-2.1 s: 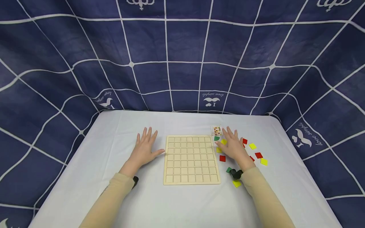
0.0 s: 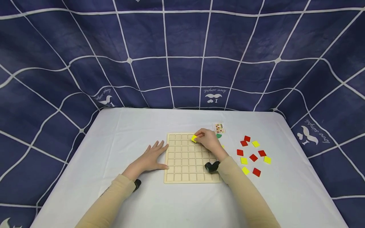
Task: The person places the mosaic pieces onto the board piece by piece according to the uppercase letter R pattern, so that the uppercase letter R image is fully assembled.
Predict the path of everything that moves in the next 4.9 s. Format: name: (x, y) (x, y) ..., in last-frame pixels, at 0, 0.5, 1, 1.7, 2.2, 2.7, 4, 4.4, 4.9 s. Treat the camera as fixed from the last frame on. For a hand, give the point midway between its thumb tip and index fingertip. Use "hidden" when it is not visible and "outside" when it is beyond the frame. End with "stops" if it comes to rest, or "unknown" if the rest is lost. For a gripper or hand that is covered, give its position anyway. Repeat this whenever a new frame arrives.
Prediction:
yellow square tile: (194, 138) (186, 142) stops
red square tile: (224, 157) (224, 157) (224, 157) (224, 157) (225, 155) (225, 156) (192, 142) stops
right hand: (193, 139) (183, 141) (182, 143) (204, 143) (220, 158) (221, 160) (189, 141) (188, 142) (206, 135)

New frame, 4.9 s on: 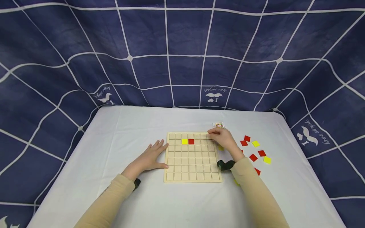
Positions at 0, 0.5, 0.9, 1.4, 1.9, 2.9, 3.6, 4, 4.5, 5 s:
yellow square tile: (221, 148) (221, 147) (221, 147) (218, 141) (202, 137) (198, 142) stops
right hand: (207, 135) (219, 145) (219, 149) (217, 143) (201, 137) (196, 141) (217, 134) (217, 138) (218, 137) (216, 135)

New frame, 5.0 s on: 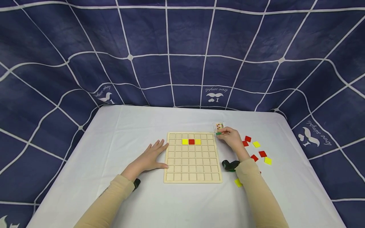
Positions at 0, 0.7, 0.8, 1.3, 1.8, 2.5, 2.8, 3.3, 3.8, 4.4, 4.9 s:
green quarter-circle tile: (219, 133) (220, 132) (219, 134) (207, 141) (204, 142) stops
red square tile: (240, 153) (240, 153) (240, 153) (240, 153) (240, 153) (240, 153) (240, 153) (241, 152) (240, 153) (219, 145) (206, 147)
right hand: (217, 135) (218, 132) (217, 133) (205, 139) (201, 142) (222, 136) (236, 145) (238, 154) (237, 154) (217, 146) (204, 147)

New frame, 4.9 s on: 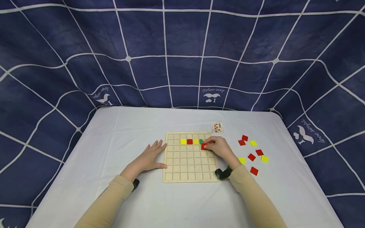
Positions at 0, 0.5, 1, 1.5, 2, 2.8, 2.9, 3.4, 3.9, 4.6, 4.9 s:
green quarter-circle tile: (230, 167) (230, 167) (230, 167) (230, 167) (230, 168) (228, 162) (227, 160) (215, 150) (206, 152) (204, 154) (203, 153)
right hand: (202, 146) (201, 147) (203, 145) (223, 152) (226, 170) (226, 164) (225, 162) (208, 152) (203, 154) stops

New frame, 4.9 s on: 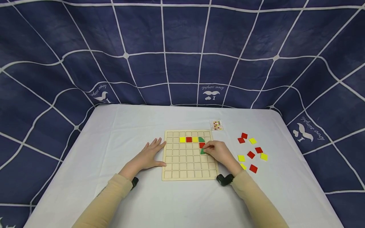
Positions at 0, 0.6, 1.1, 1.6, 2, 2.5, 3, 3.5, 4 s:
yellow square tile: (241, 158) (241, 158) (241, 158) (241, 158) (242, 157) (240, 157) (218, 149) (198, 150) (196, 152)
right hand: (202, 152) (201, 153) (203, 152) (227, 146) (238, 158) (237, 159) (217, 151) (196, 151) (194, 152)

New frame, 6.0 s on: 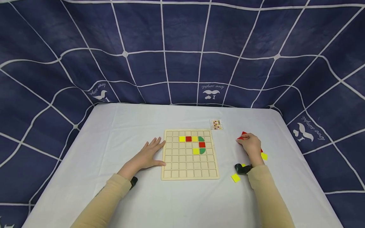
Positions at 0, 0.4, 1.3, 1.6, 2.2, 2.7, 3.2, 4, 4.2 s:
red square tile: (241, 138) (227, 137) (190, 149) stops
right hand: (239, 139) (227, 137) (187, 149) (185, 151) (188, 148) (217, 134) (248, 135) (251, 141) (249, 139)

